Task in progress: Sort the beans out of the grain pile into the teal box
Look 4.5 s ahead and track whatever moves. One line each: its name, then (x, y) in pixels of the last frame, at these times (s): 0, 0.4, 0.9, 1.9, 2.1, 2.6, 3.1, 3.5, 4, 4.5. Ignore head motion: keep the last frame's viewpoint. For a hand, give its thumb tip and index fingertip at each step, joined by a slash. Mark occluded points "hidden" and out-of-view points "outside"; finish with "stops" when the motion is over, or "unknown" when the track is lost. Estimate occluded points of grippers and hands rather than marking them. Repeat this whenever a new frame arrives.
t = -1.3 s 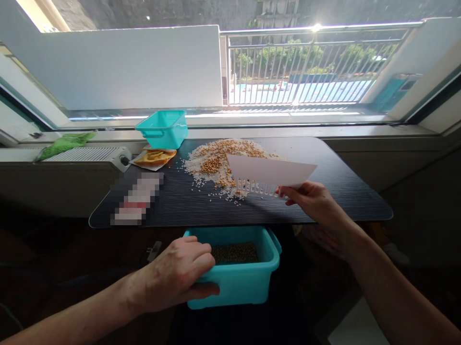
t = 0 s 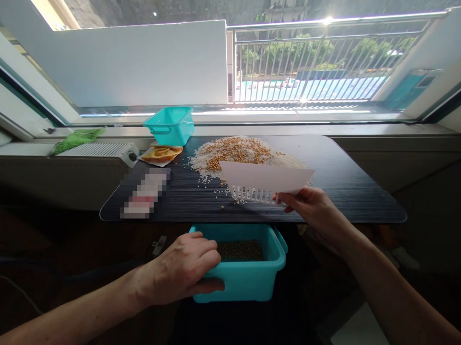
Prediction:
white slotted plastic scraper: (264, 182) (256, 188) (254, 195) (269, 176) (276, 174) (268, 181) (266, 184) (287, 175) (276, 171) (262, 178)
teal box with beans: (237, 262) (232, 262) (229, 263) (232, 260) (231, 259) (232, 259) (228, 257) stops
left hand: (224, 281)/(210, 269) (216, 283)/(204, 271) (214, 285)/(201, 273) (216, 278)/(211, 268) (216, 277)/(211, 268) (217, 277)/(210, 267) (215, 267)/(212, 259) (216, 264)/(225, 255) stops
right hand: (278, 194)/(277, 200) (270, 201)/(269, 205) (269, 208)/(265, 208) (278, 189)/(278, 196) (283, 187)/(282, 194) (278, 194)/(278, 201) (277, 200)/(277, 204) (295, 190)/(295, 193) (284, 185)/(282, 189) (274, 192)/(271, 197)

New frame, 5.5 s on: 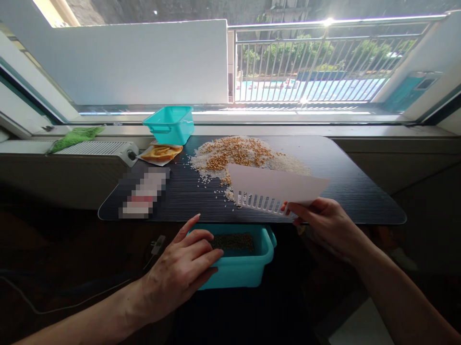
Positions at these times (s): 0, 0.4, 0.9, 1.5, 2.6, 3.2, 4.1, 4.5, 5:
white slotted plastic scraper: (273, 189) (277, 187) (267, 202) (261, 182) (262, 178) (250, 183) (297, 170) (277, 173) (259, 182)
right hand: (287, 205)/(285, 208) (289, 202)/(287, 208) (285, 214)/(281, 216) (273, 194)/(272, 200) (272, 192)/(271, 197) (262, 195)/(260, 200) (302, 183)/(302, 187) (286, 185)/(284, 191) (273, 193)/(271, 198)

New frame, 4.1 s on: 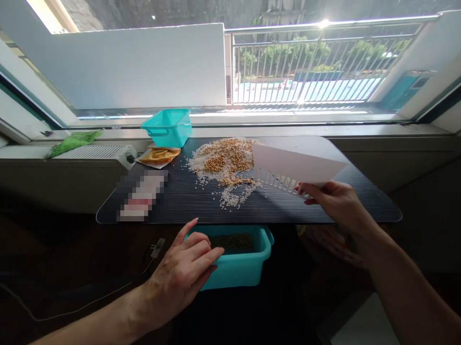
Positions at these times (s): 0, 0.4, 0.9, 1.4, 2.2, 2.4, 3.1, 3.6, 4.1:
white slotted plastic scraper: (295, 170) (275, 174) (257, 183) (273, 186) (268, 193) (265, 198) (273, 186) (267, 190) (260, 200)
right hand: (300, 183)/(299, 187) (284, 185)/(282, 191) (271, 193)/(269, 199) (284, 200)/(283, 205) (280, 208)/(279, 212) (282, 210)/(280, 213) (283, 200)/(283, 205) (281, 203)/(280, 207) (278, 210)/(276, 215)

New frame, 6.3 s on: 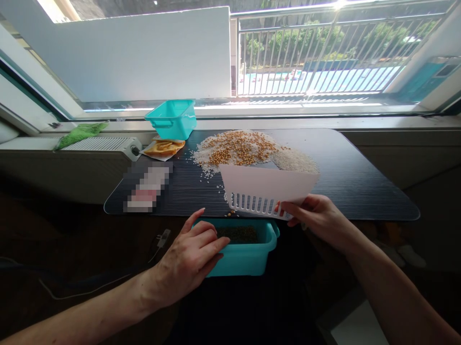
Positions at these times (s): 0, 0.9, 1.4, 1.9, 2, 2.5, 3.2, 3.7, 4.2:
white slotted plastic scraper: (266, 190) (260, 198) (248, 194) (277, 178) (289, 173) (309, 158) (280, 166) (271, 176) (238, 195)
teal box with beans: (231, 247) (231, 247) (231, 248) (230, 247) (230, 247) (231, 247) (230, 247) (224, 250) (195, 246)
left hand: (220, 249)/(230, 241) (219, 250)/(231, 241) (219, 249)/(231, 241) (219, 248)/(232, 241) (219, 248)/(232, 241) (222, 247)/(233, 241) (222, 248)/(233, 241) (221, 251)/(231, 242) (191, 249)/(202, 242)
right hand: (280, 205)/(278, 208) (278, 211)/(275, 216) (262, 210)/(259, 215) (281, 194)/(279, 197) (289, 190)/(288, 194) (308, 176)/(306, 181) (287, 184)/(286, 189) (281, 192)/(279, 196) (251, 213)/(248, 214)

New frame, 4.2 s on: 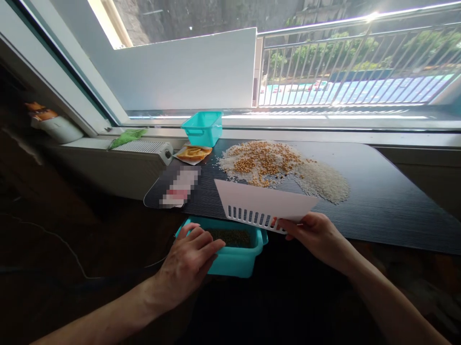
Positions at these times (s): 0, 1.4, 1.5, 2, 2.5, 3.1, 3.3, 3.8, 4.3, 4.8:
white slotted plastic scraper: (264, 204) (299, 177) (287, 176) (273, 181) (245, 190) (273, 182) (292, 175) (288, 178) (280, 185) (279, 189)
teal box with beans: (220, 247) (236, 249) (236, 249) (232, 249) (218, 247) (218, 250) (234, 253) (241, 251) stops
left hand: (217, 249)/(227, 245) (232, 247)/(239, 246) (231, 246)/(238, 246) (228, 244)/(234, 244) (211, 242)/(218, 241) (211, 246)/(218, 243) (227, 248)/(233, 248) (234, 245)/(241, 245) stops
right hand: (277, 223)/(272, 223) (300, 196)/(297, 197) (291, 195)/(288, 198) (281, 196)/(278, 202) (259, 200)/(255, 202) (282, 201)/(279, 203) (301, 192)/(298, 197) (297, 194)/(293, 196) (292, 198)/(288, 201) (291, 205)/(288, 208)

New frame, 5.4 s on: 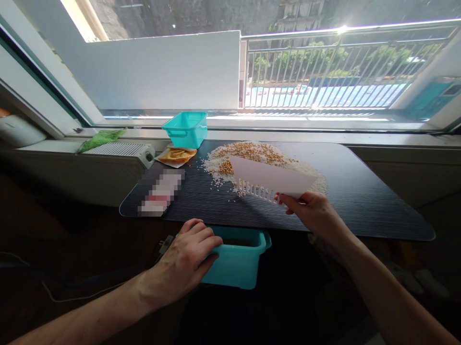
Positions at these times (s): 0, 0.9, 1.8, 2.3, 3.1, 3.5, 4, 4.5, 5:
white slotted plastic scraper: (269, 180) (269, 200) (270, 190) (248, 202) (258, 172) (244, 167) (240, 166) (252, 173) (266, 181)
teal box with beans: (223, 256) (223, 255) (223, 255) (222, 256) (220, 255) (219, 254) stops
right hand: (279, 195)/(276, 198) (280, 216)/(276, 217) (279, 205)/(277, 208) (267, 215)/(263, 218) (268, 187)/(267, 192) (257, 181)/(256, 186) (255, 179)/(255, 184) (264, 185)/(263, 190) (275, 196)/(272, 198)

